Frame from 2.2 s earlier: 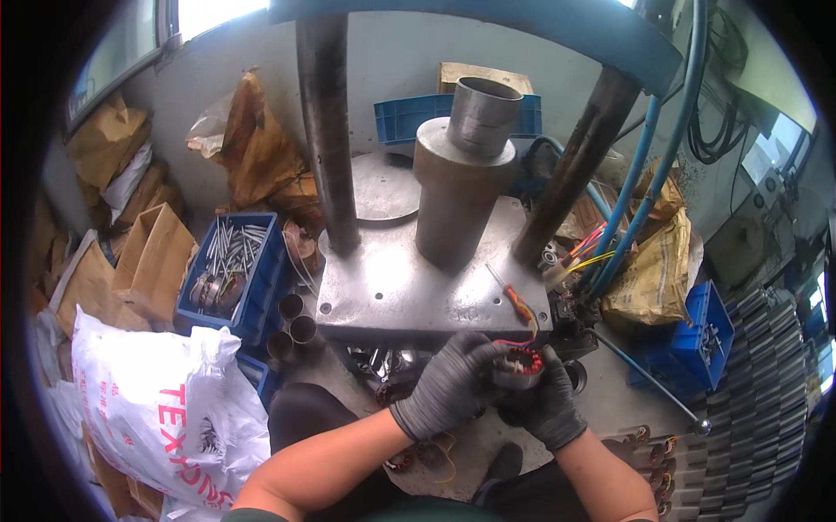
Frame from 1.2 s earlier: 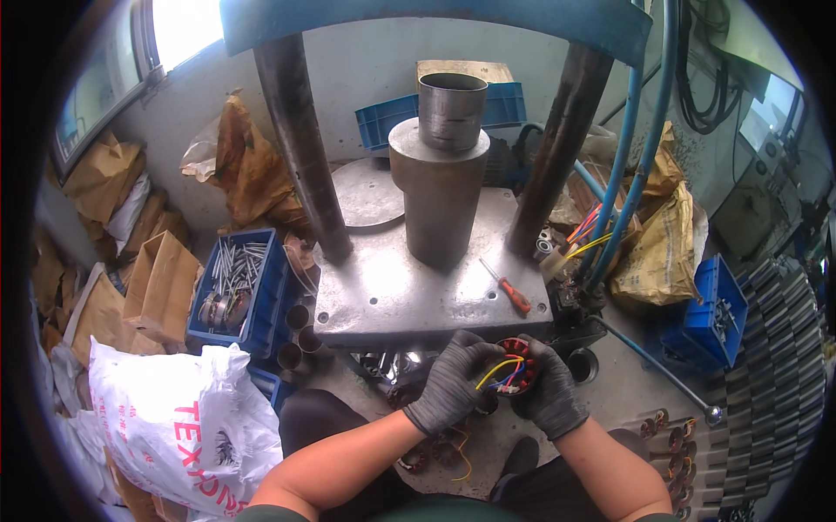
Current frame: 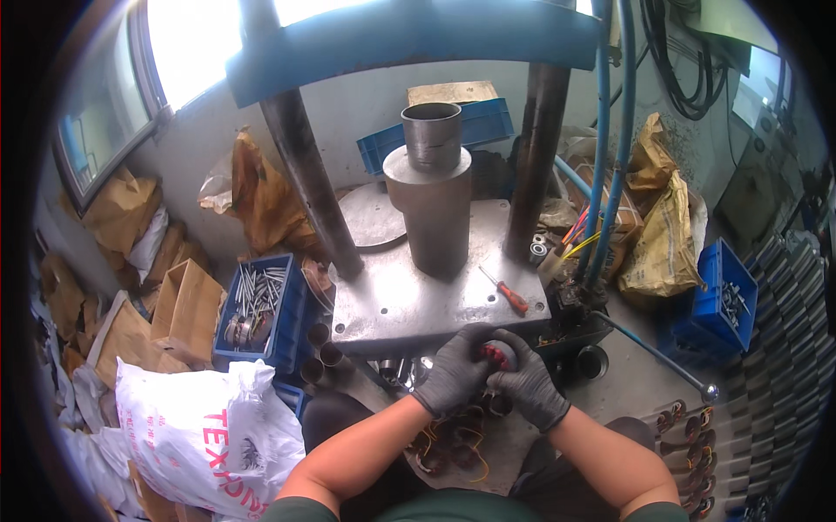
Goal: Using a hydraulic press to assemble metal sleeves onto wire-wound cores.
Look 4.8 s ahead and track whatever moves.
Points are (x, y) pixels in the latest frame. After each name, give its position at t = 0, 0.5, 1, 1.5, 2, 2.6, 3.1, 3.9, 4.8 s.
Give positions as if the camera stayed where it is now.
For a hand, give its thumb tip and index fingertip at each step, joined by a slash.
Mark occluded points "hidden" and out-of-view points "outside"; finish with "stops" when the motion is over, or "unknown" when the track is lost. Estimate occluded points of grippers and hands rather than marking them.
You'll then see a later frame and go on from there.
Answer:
wire-wound core with coloured leads: (498, 356) (507, 346) (455, 89) (439, 91) (446, 97) (424, 105) (430, 100) stops
left hand: (498, 358)/(491, 329) (516, 379)/(486, 309) (469, 109)/(444, 81) (454, 104)/(420, 95) (458, 112)/(428, 94) (421, 113)/(398, 99) (319, 349)/(313, 332) (376, 505)/(365, 498) (397, 294)/(425, 280)
right hand: (488, 383)/(492, 335) (528, 318)/(506, 300) (486, 336)/(468, 334) (456, 372)/(445, 362) (452, 382)/(441, 373) (459, 404)/(449, 390) (528, 381)/(516, 349) (510, 373)/(496, 358) (500, 361)/(479, 342)

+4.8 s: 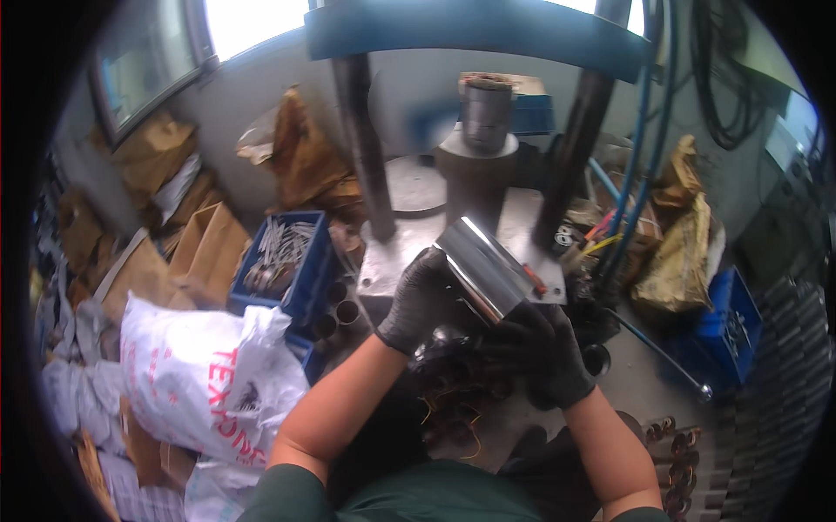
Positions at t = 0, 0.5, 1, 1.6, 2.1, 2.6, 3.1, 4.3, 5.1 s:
shiny chrome sleeve: (485, 269) (515, 294) (502, 290) (493, 281) (465, 270) (450, 265) (481, 117) (478, 53) (465, 52)
press lever with ball knob: (661, 350) (661, 350) (661, 350) (661, 350) (659, 350) (654, 290) (651, 290) (659, 299) (653, 305)
left hand: (438, 253)/(464, 247) (504, 296)/(527, 282) (489, 293)/(503, 278) (477, 278)/(508, 278) (478, 271)/(476, 262) (478, 275)/(475, 266) (500, 142)/(470, 98) (500, 60)/(462, 42) (467, 91)/(459, 75)
right hand: (520, 332)/(503, 311) (526, 331)/(544, 282) (544, 310)/(540, 283) (516, 332)/(521, 301) (698, 397)/(710, 379) (718, 247)/(727, 236) (711, 247)/(724, 234) (717, 248)/(721, 239) (696, 255)/(693, 254)

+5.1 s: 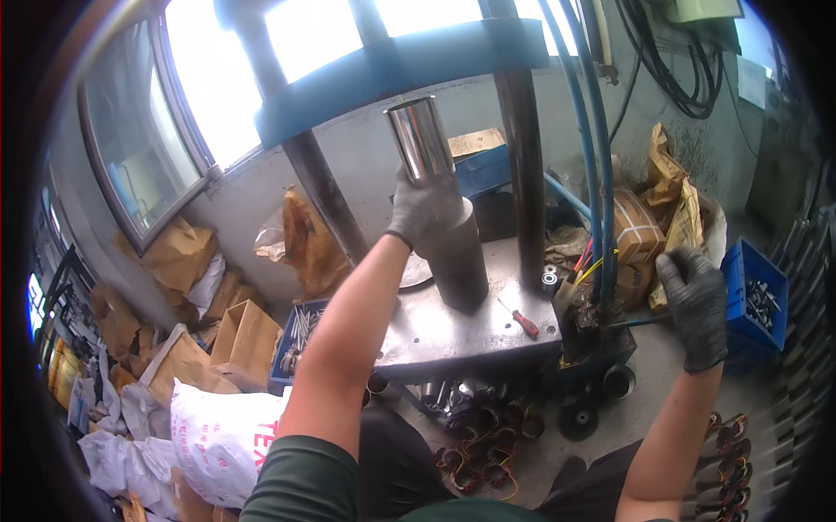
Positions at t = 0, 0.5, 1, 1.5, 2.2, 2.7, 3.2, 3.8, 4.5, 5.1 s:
dull steel sleeve: (444, 204) (451, 208) (458, 205) (463, 207) (462, 206) (461, 210) hidden hidden hidden hidden
shiny chrome sleeve: (421, 140) (436, 146) (442, 143) (447, 145) (448, 150) (447, 154) (451, 153) (452, 170) (457, 176) (458, 181)
press lever with ball knob: (644, 321) (648, 373) (640, 387) (640, 383) (641, 368) (647, 338) (635, 385) stops
left hand: (429, 176)/(424, 159) (460, 181)/(451, 166) (473, 182)/(442, 166) (479, 184)/(442, 165) (472, 184)/(444, 168) (472, 180)/(449, 164) (477, 177)/(465, 165) (465, 184)/(443, 164) (469, 183)/(447, 170) (470, 188)/(450, 179)
right hand: (665, 260)/(665, 260) (662, 437)/(660, 419) (645, 457)/(655, 455) (645, 452)/(659, 454) (683, 392)/(677, 384) (685, 315)/(683, 300) (643, 454)/(652, 452) (645, 450)/(648, 441) (655, 447)/(653, 436) (663, 436)/(660, 425)

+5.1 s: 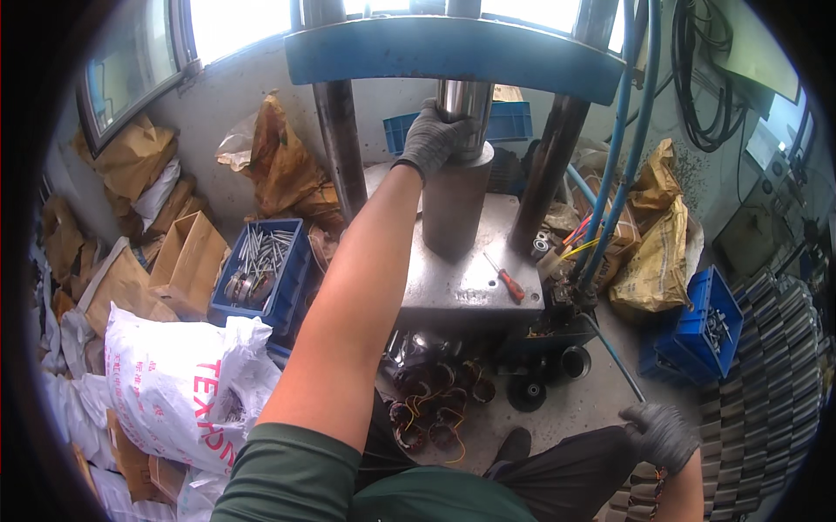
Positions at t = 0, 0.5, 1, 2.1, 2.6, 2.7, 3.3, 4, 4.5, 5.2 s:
shiny chrome sleeve: (462, 115) (463, 116) (463, 117) (461, 116) (474, 128) (461, 148) (423, 263) (391, 235) (414, 238) (434, 256)
press lever with ball knob: (618, 363) (619, 362) (618, 362) (640, 298) (647, 296) (646, 295) (633, 351) stops
dull steel sleeve: hidden hidden hidden hidden hidden hidden hidden (473, 280) (478, 127) (465, 126)
left hand: (476, 125)/(452, 111) (475, 127)/(452, 113) (476, 128)/(453, 114) (485, 122)/(456, 85) (482, 155)/(482, 132) (481, 172)/(477, 134) (431, 261)/(424, 250) (393, 235)/(404, 234) (417, 236)/(420, 232) (456, 273)/(427, 249)
right hand: (634, 420)/(630, 408) (634, 419)/(629, 409) (634, 419)/(629, 409) (684, 240)/(686, 239) (671, 226)/(686, 214) (672, 233)/(690, 210) (523, 363)/(529, 317) (478, 286)/(486, 249) (457, 146)/(495, 115) (486, 317)/(487, 285)

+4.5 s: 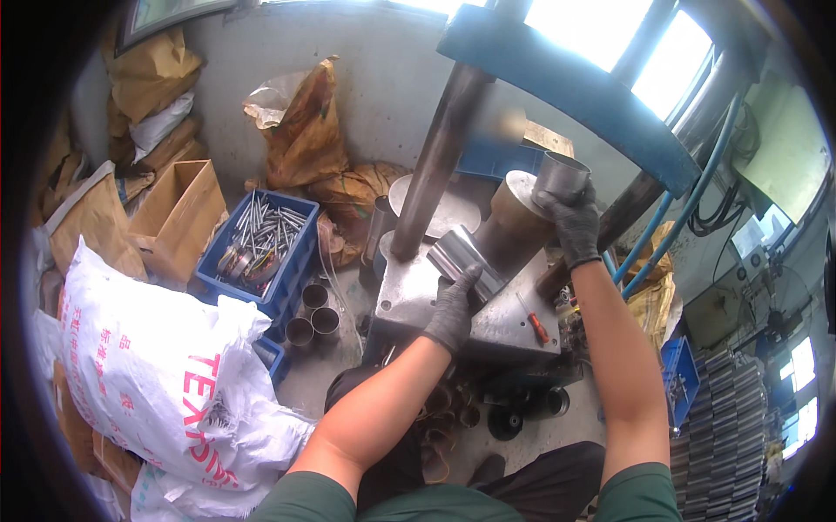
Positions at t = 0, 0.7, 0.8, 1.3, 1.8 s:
shiny chrome sleeve: (466, 265) (488, 289) (482, 285) (481, 294) (544, 345)
left hand: (476, 265)/(468, 259) (509, 311)/(479, 280) (504, 306)/(474, 278) (501, 318)/(472, 282) (539, 370)/(537, 327)
right hand: (539, 194)/(574, 175) (517, 353)/(526, 325) (502, 365)/(512, 334) (503, 374)/(506, 344) (573, 361)/(543, 351)

